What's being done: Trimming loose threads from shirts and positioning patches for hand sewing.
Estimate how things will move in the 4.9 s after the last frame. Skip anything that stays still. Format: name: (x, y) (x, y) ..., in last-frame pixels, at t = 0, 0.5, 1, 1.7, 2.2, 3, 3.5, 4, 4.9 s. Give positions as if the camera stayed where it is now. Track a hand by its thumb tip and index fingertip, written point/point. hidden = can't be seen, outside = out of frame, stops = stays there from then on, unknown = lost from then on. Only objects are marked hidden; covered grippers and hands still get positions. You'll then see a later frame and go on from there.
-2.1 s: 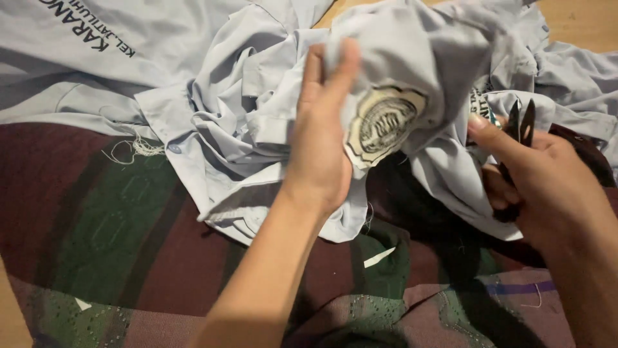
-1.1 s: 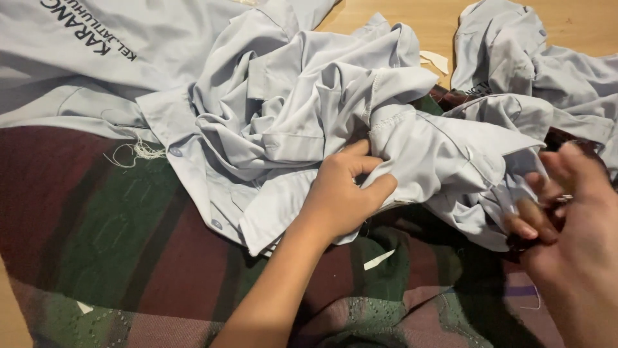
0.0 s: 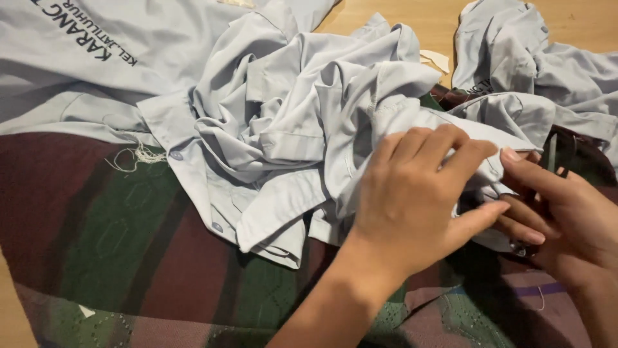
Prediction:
light gray shirt with embroidered patches: (323, 140) (323, 139) (327, 114) (316, 114) (308, 117) (313, 132) (310, 132) (306, 133) (304, 131)
black thread snips: (554, 169) (518, 154) (455, 198) hidden hidden (544, 159) hidden hidden (490, 175)
left hand: (497, 185)/(482, 145) (453, 170)/(437, 176) (386, 118)/(386, 94) (427, 169)/(404, 97) (270, 79)/(282, 75) (232, 114)/(242, 102) (229, 118)/(236, 108) (433, 159)/(432, 119) (356, 187)/(348, 180)
right hand: (512, 155)/(510, 168) (544, 94)/(488, 98) (421, 185)/(362, 176) (459, 153)/(455, 159) (397, 158)/(407, 135) (514, 135)/(519, 116) (478, 129)/(472, 144) (510, 146)/(507, 155) (505, 146)/(461, 145)

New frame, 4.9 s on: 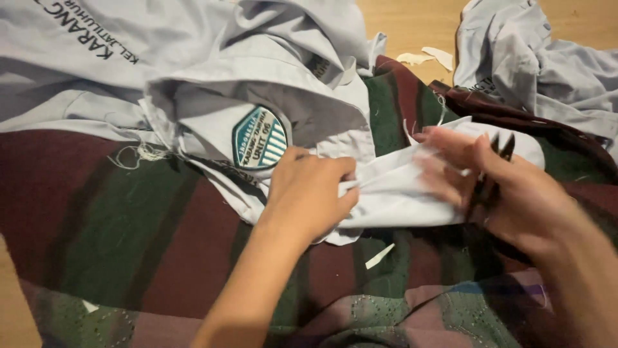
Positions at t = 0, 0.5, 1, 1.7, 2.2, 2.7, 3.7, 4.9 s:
light gray shirt with embroidered patches: (304, 130) (311, 134) (302, 135) (308, 131) (318, 136) (318, 135) (316, 144) (309, 148)
black thread snips: (490, 174) (470, 173) (486, 136) (547, 154) (557, 191) (549, 166) (541, 157) (536, 193)
loose white thread: (435, 116) (432, 120) (480, 108) (505, 111) stops
left hand: (356, 187)/(348, 179) (353, 215)/(338, 214) (343, 208)/(337, 216) (372, 155)/(356, 166) (442, 147)/(448, 144) (420, 181)/(423, 137) (437, 132)/(430, 156) (457, 283)/(446, 287)
right hand: (504, 145)/(460, 144) (471, 124)/(437, 144) (506, 86)/(480, 100) (501, 162)/(506, 164) (509, 166)/(493, 159) (509, 145)/(506, 142) (506, 143)/(486, 162) (537, 146)/(517, 160)

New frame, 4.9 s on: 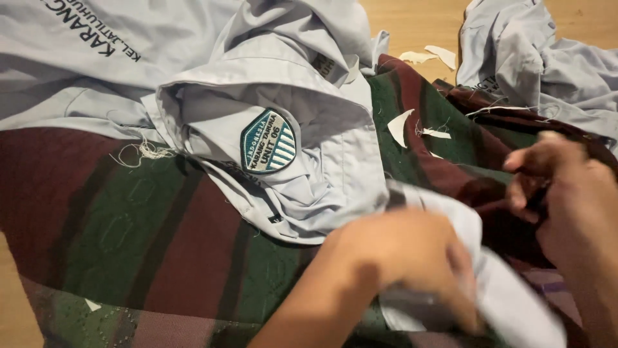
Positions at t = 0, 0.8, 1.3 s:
light gray shirt with embroidered patches: (309, 145) (300, 121) (293, 139)
left hand: (459, 283)/(448, 286) (226, 78)/(147, 8) (231, 66)/(226, 53)
right hand: (541, 144)/(520, 159) (546, 177)/(561, 141) (408, 232)/(409, 193)

